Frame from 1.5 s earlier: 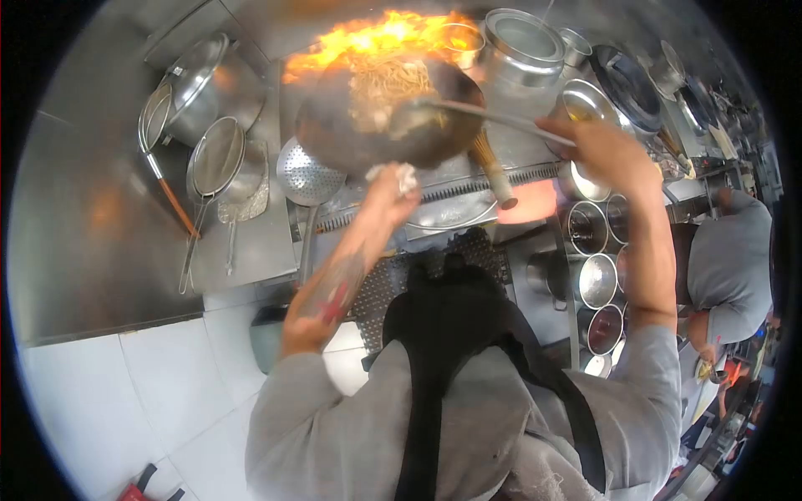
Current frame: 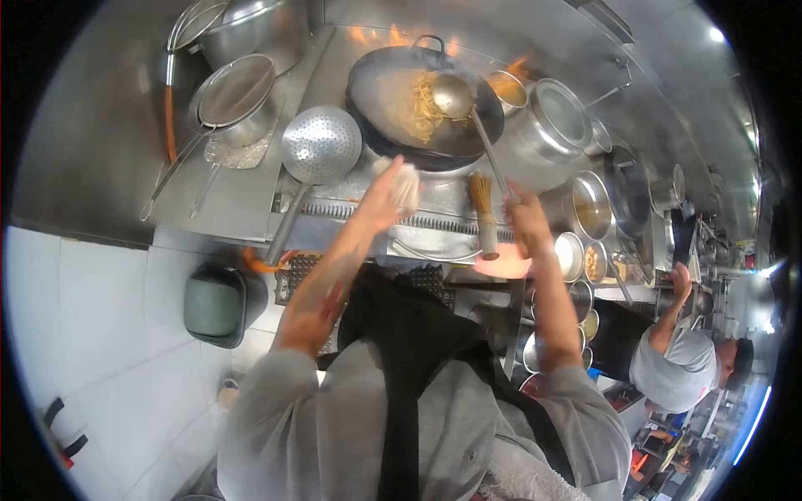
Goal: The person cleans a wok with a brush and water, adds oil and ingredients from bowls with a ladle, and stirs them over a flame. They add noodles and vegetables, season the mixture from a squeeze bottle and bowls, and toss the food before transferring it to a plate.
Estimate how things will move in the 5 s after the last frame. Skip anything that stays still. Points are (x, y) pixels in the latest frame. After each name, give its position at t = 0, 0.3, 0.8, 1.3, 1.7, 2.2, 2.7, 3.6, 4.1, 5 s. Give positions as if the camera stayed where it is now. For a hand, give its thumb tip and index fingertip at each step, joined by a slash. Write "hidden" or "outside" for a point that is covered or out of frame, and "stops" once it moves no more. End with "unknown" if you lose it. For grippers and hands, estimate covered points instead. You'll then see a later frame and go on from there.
black wok: (425, 105) (425, 105) (434, 104) (439, 118) (424, 140) (427, 113) (430, 103) stops
long steel ladle: (484, 140) (478, 133) (480, 131) (511, 178) (505, 171) (489, 151) (492, 194) (509, 240) stops
white folded cloth: (402, 185) (366, 231) (420, 153) (433, 167) (412, 213) (417, 187) (416, 158) (382, 232) (427, 255) (349, 226)
stir-fried noodles with vegetables: (421, 105) (421, 101) (422, 113) (437, 103) (442, 70) (441, 59) (416, 98) (425, 105) stops
left hand: (399, 163)/(411, 173) (373, 224)/(383, 219) (426, 135)/(434, 147) (434, 153)/(442, 159) (419, 190)/(422, 190) (423, 171)/(428, 175) (421, 150)/(427, 153) (393, 250)/(401, 228) (384, 224)/(432, 228) (349, 209)/(368, 211)
right hand: (506, 196)/(509, 176) (496, 158)/(491, 152) (515, 158)/(500, 132) (562, 226)/(549, 202) (557, 211)/(545, 192) (505, 237)/(512, 213) (475, 261)/(483, 248) (421, 240)/(421, 212) (458, 257)/(451, 239) (520, 410)/(504, 400)

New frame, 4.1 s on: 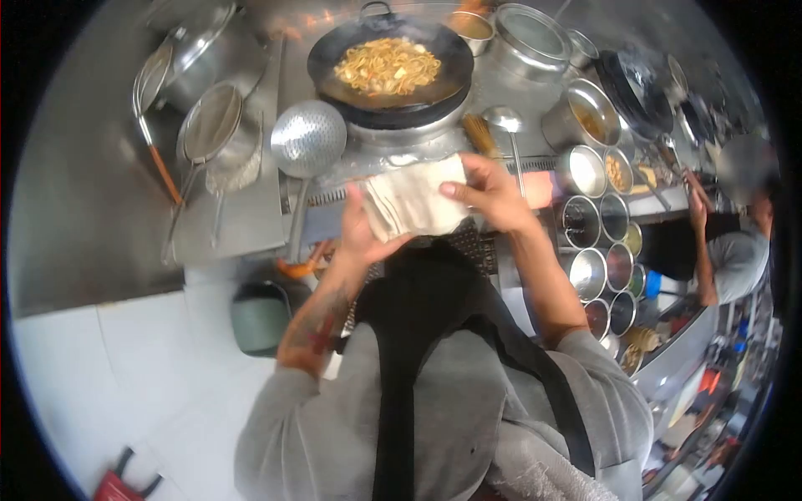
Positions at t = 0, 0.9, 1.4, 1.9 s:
white folded cloth: (415, 198) (345, 200) (375, 220) (356, 211)
left hand: (361, 181)/(415, 171) (339, 183)/(358, 180) (370, 210)/(397, 202) (346, 198)/(377, 189)
right hand: (444, 189)/(432, 174) (499, 329)/(473, 317) (677, 392)/(620, 420) (458, 253)/(437, 261)

